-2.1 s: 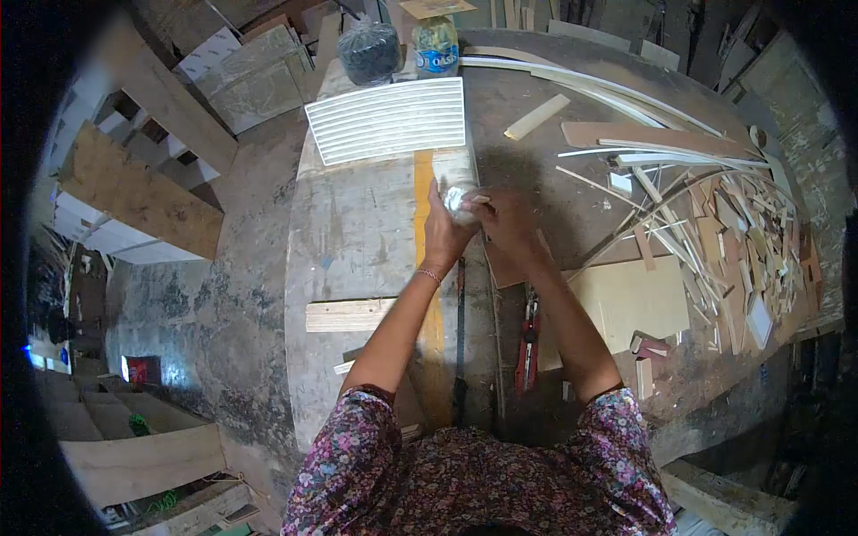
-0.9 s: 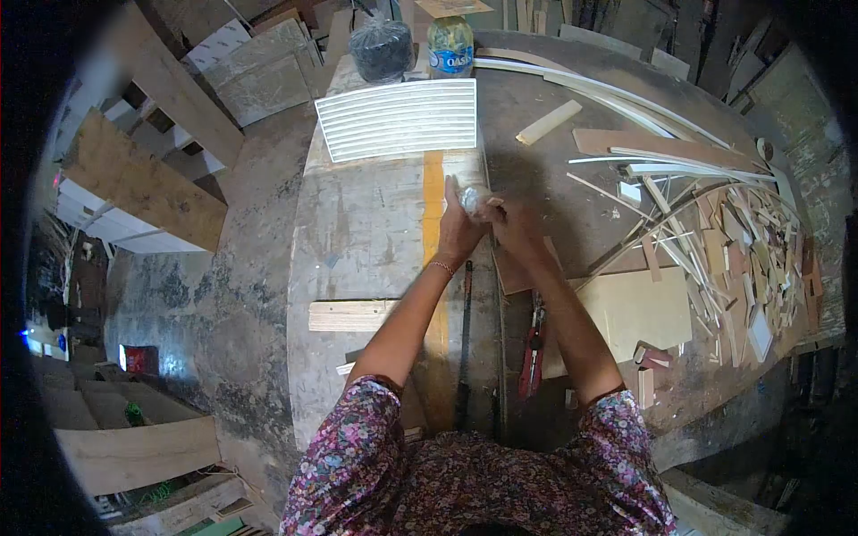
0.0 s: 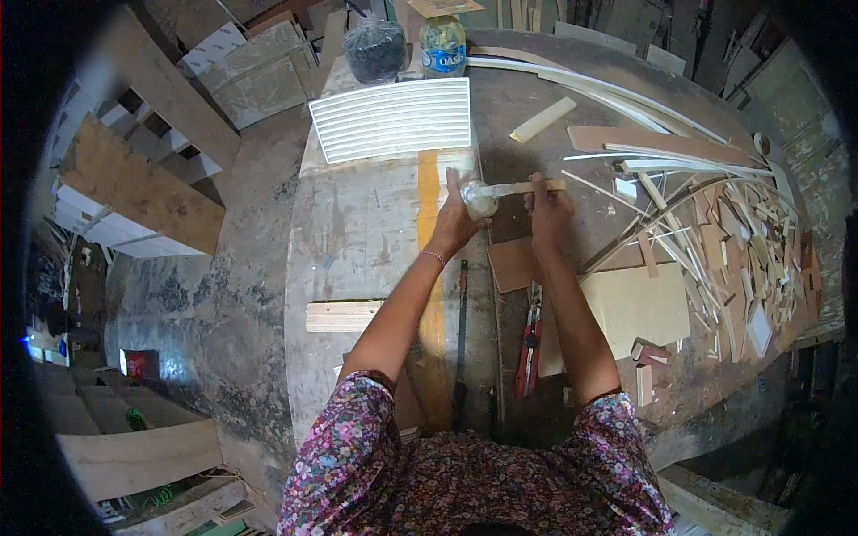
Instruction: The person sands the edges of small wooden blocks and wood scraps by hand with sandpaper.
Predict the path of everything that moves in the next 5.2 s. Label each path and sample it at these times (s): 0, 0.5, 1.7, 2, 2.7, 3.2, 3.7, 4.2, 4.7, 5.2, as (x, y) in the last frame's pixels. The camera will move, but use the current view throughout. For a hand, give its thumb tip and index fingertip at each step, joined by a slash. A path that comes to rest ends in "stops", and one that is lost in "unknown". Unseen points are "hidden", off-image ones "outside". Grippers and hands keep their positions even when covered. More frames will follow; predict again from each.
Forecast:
small white glue jar: (479, 200) (464, 201) (451, 219) stops
wooden glue spreader stick: (520, 188) (494, 190) (483, 192) stops
long plywood strip: (543, 119) (543, 119) (559, 139) (566, 169) (374, 415) (368, 403) (370, 401) (370, 398) (372, 397) (385, 403)
reddish-brown plywood panel: (406, 402) (406, 402) (406, 402) (406, 402) (406, 402) (406, 402) (406, 402) (406, 402) (406, 402) (365, 422)
left hand: (491, 219)/(448, 166) (475, 225)/(432, 173) (372, 246)/(353, 218) (321, 360)/(313, 342) (344, 401)/(329, 372) (344, 392)/(335, 372) (341, 388)/(332, 373) (342, 389)/(332, 377) (341, 388)/(332, 376) (333, 396)/(328, 385)
right hand: (537, 176)/(530, 187) (488, 194)/(492, 190) (556, 148)/(568, 151) (582, 183)/(578, 172) (426, 373)/(419, 363) (419, 364)/(412, 347) (411, 368)/(397, 349) (404, 368)/(395, 354) (406, 365)/(396, 354) (422, 387)/(427, 371)

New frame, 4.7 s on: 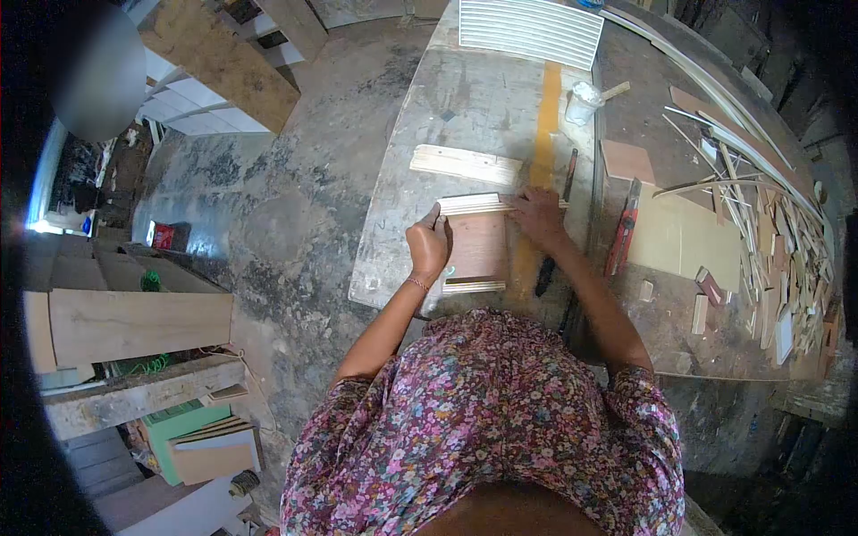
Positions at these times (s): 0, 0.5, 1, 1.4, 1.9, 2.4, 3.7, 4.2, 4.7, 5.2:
long plywood strip: (500, 206) (532, 195) (518, 252) (515, 253) (515, 253) (514, 253) (519, 266) (550, 237) (642, 183) (626, 159)
left hand: (443, 217)/(435, 206) (433, 222)/(427, 213) (440, 245)/(434, 235) (440, 247)/(436, 237) (446, 215)/(444, 190) (444, 212)/(449, 199) (441, 212)/(450, 200) (450, 218)/(446, 188) (468, 190)/(469, 171) (527, 151)/(528, 130)
right hand: (512, 214)/(506, 201) (540, 221)/(546, 209) (512, 265)/(526, 259) (509, 262)/(520, 257) (508, 263)/(519, 261) (506, 260)/(517, 259) (512, 277)/(523, 274) (552, 244)/(558, 245) (648, 186)/(653, 190) (621, 120)/(636, 126)

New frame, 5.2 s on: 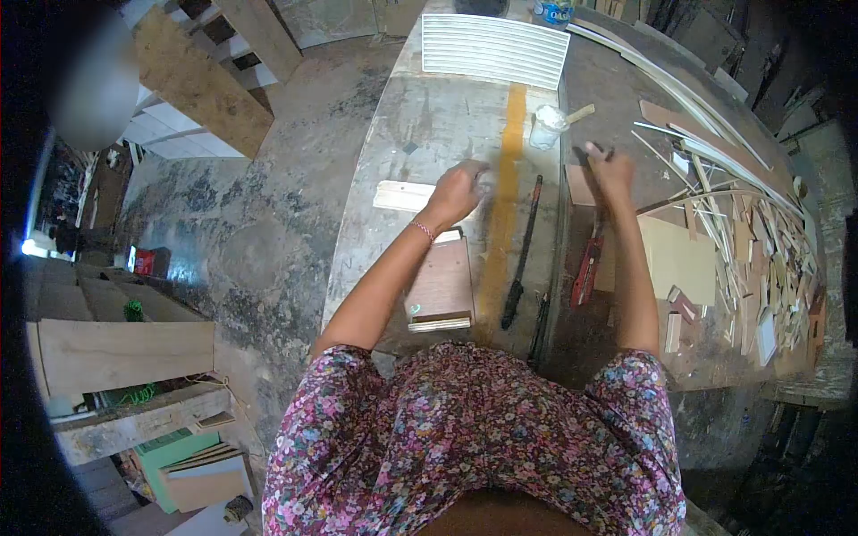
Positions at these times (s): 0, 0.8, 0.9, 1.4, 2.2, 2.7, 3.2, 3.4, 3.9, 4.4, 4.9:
wooden glue spreader stick: (578, 115) (594, 103) (595, 110) (513, 199) (467, 221) (469, 261) (501, 225) (489, 252) (499, 234) (506, 214) (503, 223)
long plywood strip: (594, 181) (613, 204) stops
small pale-edged plywood block: (448, 236) (448, 236) (448, 236) (422, 216) (407, 256) (415, 261) (446, 259) (452, 256) (454, 255) (460, 253) (458, 262)
left hand: (485, 188)/(487, 166) (470, 188)/(470, 165) (445, 228)/(451, 201) (413, 203)/(428, 208) (403, 237)/(419, 230) (418, 260)/(434, 254) (442, 262)/(459, 254) (449, 250)/(459, 245) (448, 245)/(454, 246) (450, 249)/(459, 242) (454, 263)/(473, 255)
right hand: (585, 145)/(602, 150) (612, 99)/(610, 101) (626, 107)/(618, 108) (536, 219)/(528, 215) (489, 231)/(493, 226) (499, 270)/(506, 264) (526, 242)/(531, 233) (512, 256)/(515, 249) (520, 243)/(523, 236) (530, 226)/(531, 219) (527, 236)/(531, 227)

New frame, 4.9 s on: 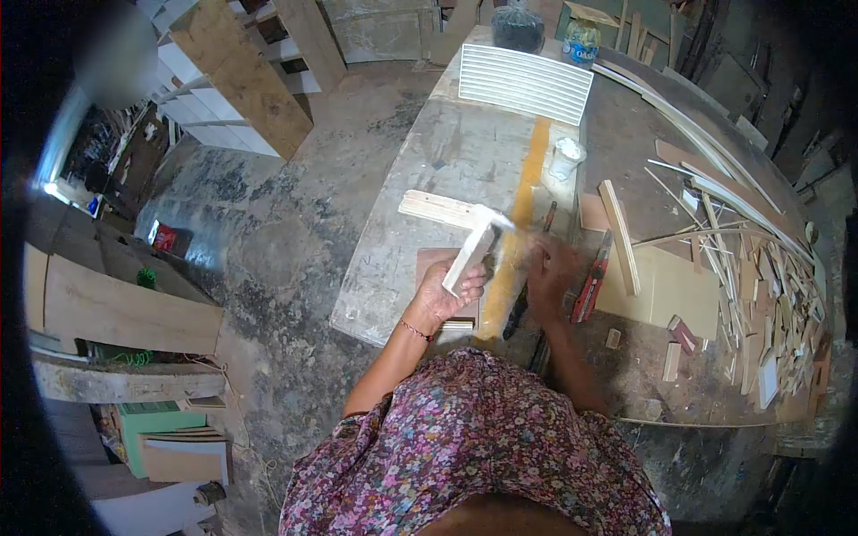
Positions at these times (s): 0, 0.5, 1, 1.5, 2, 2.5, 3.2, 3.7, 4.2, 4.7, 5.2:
wooden glue spreader stick: (512, 229) (497, 250) (517, 233) (497, 260) (499, 260) (501, 257) (500, 252) (509, 253) (484, 284) (516, 232) (515, 233)
small pale-edged plywood block: (468, 257) (474, 261) (471, 258) (468, 254) (468, 251) (467, 248) (470, 253) (469, 252) (464, 246) (479, 259) (485, 259)
left hand: (464, 261)/(482, 256) (469, 254)/(478, 259) (463, 254)/(477, 255) (462, 255)/(476, 253) (460, 253)/(476, 251) (458, 247)/(475, 246) (461, 252)/(476, 250) (466, 252)/(481, 246) (461, 251)/(473, 240) (468, 255)/(483, 256) (475, 253)/(488, 251)
right hand: (533, 244)/(537, 236) (516, 255)/(519, 252) (535, 246)/(536, 242) (523, 272)/(524, 267) (524, 273)/(525, 266) (527, 272)/(527, 268) (526, 265)/(527, 259) (528, 270)/(531, 265) (511, 291)/(514, 284) (536, 245)/(537, 242) (534, 244)/(536, 241)

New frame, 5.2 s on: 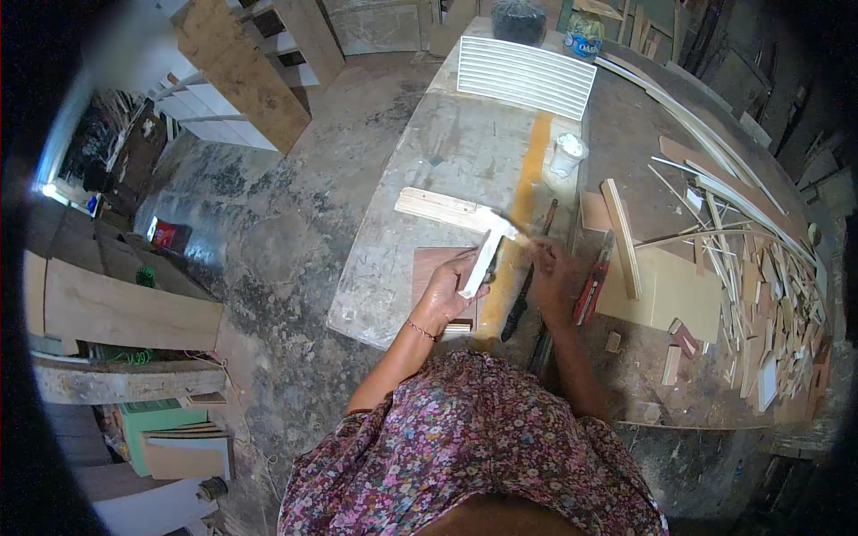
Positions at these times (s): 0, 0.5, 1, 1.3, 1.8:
wooden glue spreader stick: (513, 234) (527, 218) (523, 202) (504, 195) (490, 239)
small pale-edged plywood block: (483, 261) (480, 201) (490, 161) stops
left hand: (472, 256)/(486, 253) (474, 198)/(485, 195) (488, 167)/(483, 161) (484, 183)/(484, 180) (452, 333)/(454, 304)
right hand: (533, 247)/(536, 243) (543, 234)/(543, 231) (535, 218)/(531, 219) (519, 214)/(513, 219) (500, 258)/(494, 262)

